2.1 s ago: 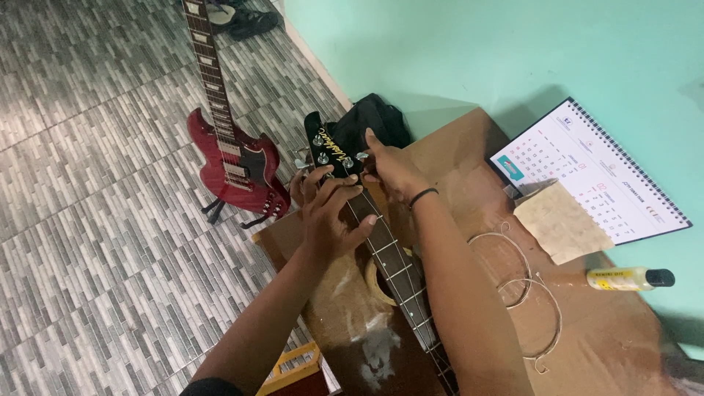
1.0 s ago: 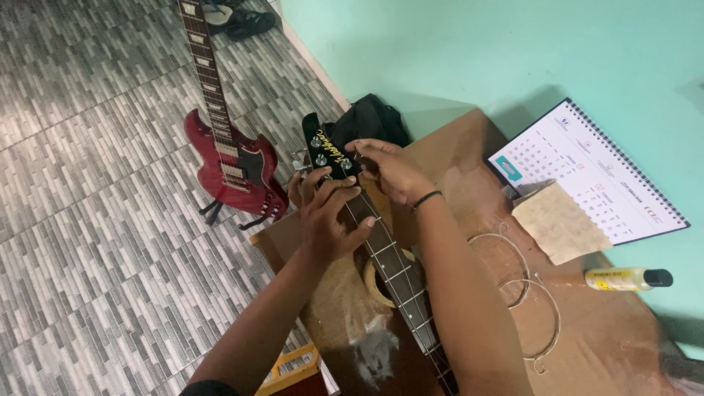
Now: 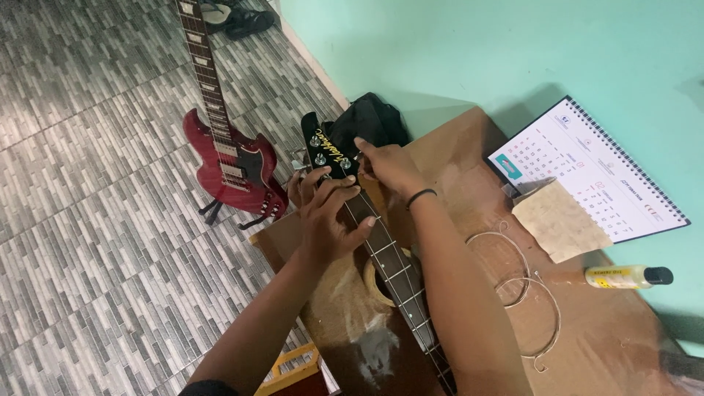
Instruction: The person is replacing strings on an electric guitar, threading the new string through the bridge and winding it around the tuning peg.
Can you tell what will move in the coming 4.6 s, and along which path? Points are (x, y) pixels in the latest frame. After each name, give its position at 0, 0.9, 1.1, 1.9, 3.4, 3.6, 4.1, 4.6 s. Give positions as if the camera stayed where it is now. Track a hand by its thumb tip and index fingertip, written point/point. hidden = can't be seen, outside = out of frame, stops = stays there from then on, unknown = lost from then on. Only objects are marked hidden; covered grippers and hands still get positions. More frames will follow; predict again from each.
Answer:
right hand: (358, 141)/(358, 168) (352, 138)/(357, 170) (360, 152)/(349, 159) (364, 155)/(356, 163) (361, 152)/(356, 162) (362, 153)/(349, 153) (354, 146)/(365, 179) (368, 134)/(356, 155)

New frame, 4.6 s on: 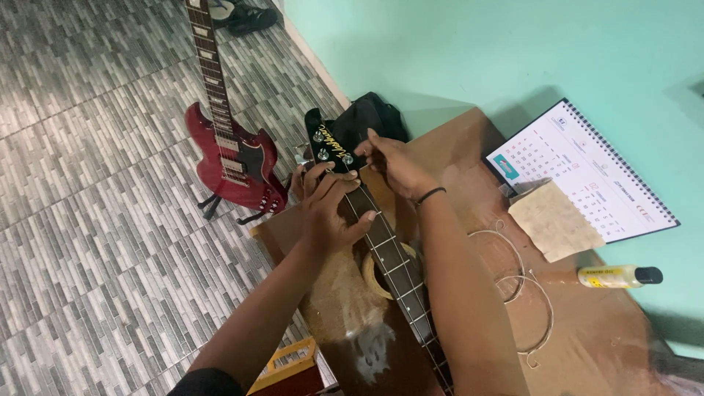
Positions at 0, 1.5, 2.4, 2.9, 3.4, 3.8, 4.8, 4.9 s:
right hand: (370, 130)/(357, 150) (369, 138)/(360, 156) (370, 143)/(362, 153) (363, 144)/(359, 159) (372, 139)/(364, 163) (357, 151)/(351, 152) (369, 126)/(344, 154) (376, 125)/(352, 150)

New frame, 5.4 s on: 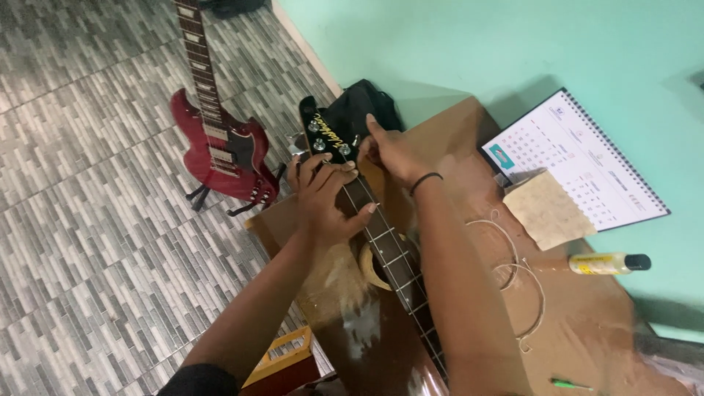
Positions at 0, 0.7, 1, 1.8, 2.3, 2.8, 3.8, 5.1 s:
right hand: (369, 119)/(357, 156) (376, 119)/(355, 154) (376, 118)/(358, 154) (365, 128)/(355, 143) (353, 131)/(353, 148) (366, 123)/(360, 146) (366, 125)/(355, 143) (378, 120)/(357, 136)

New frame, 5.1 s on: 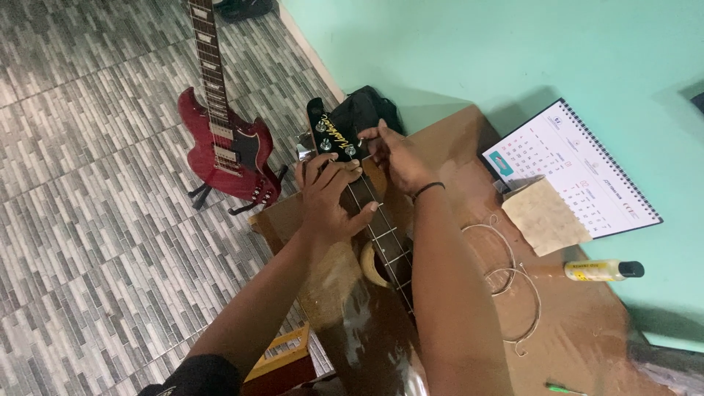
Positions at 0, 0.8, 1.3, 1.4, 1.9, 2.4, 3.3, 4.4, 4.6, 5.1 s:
left hand: (380, 201)/(361, 173) (359, 196)/(357, 179) (397, 256)/(385, 226) (414, 281)/(399, 255) outside outside outside outside outside (268, 168)/(272, 167)
right hand: (382, 122)/(361, 137) (375, 217)/(377, 203) (409, 299)/(412, 278) (415, 311)/(421, 292) outside outside outside outside outside (445, 248)/(439, 264)

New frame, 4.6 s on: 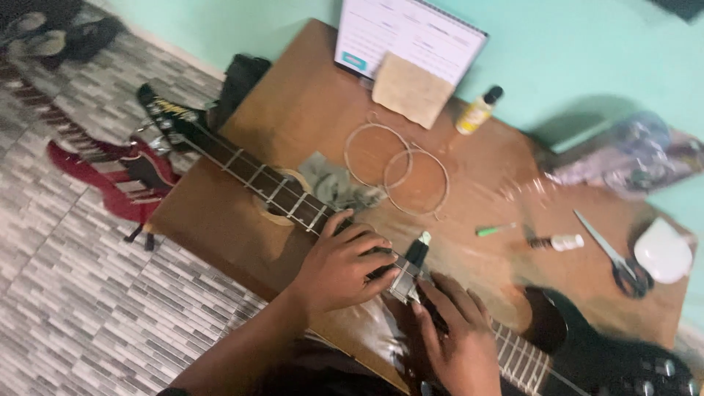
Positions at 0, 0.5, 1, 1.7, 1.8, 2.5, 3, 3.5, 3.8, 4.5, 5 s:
left hand: (398, 267)/(392, 262) (110, 161)/(118, 160) (128, 144)/(145, 145) (148, 143)/(162, 158) (146, 141)/(162, 156) (143, 142)/(160, 155) (143, 141)/(161, 152) (140, 141)/(158, 153) (145, 142)/(161, 154) (154, 148)/(161, 157) (160, 151)/(169, 162)
right hand: (419, 308)/(420, 285) (301, 151)/(312, 170) (212, 97)/(231, 118) (211, 103)/(212, 113) (205, 107)/(204, 106) (197, 106)/(196, 109) (205, 100)/(211, 110) (203, 108)/(199, 105) (194, 133)/(220, 126) (240, 182)/(263, 164) (240, 186)/(257, 166)

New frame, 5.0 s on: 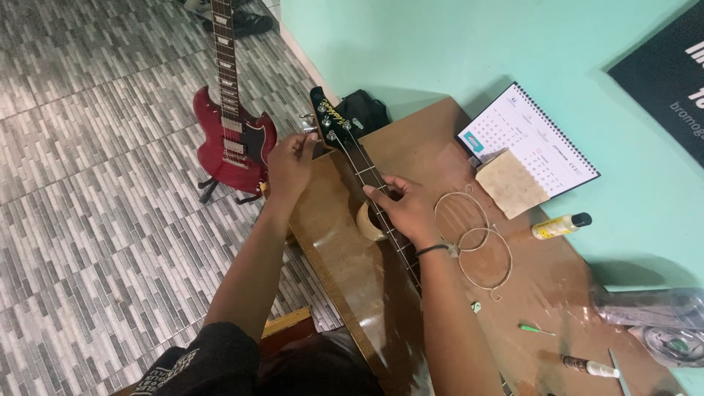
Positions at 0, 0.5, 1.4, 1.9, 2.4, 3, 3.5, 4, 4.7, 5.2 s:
coiled bass string: (484, 259) (484, 259) (484, 259) (484, 259) (484, 259) (484, 259) (484, 259) (494, 277) (561, 350) (564, 370)
left hand: (316, 136)/(313, 145) (313, 128)/(316, 146) (337, 133)/(326, 115) (344, 136)/(328, 112) (342, 140)/(327, 116) (341, 143)/(326, 115) (384, 157)/(378, 135) (514, 263)/(527, 233) (582, 323)/(578, 320) (569, 333)/(571, 332)
right hand: (368, 189)/(379, 180) (368, 183)/(377, 180) (386, 151)/(378, 155) (351, 108)/(351, 118) (356, 115)/(348, 114) (384, 134)/(382, 137) (513, 268)/(523, 258) (523, 287)/(527, 285) (594, 370)/(592, 359) (618, 385)/(610, 373)

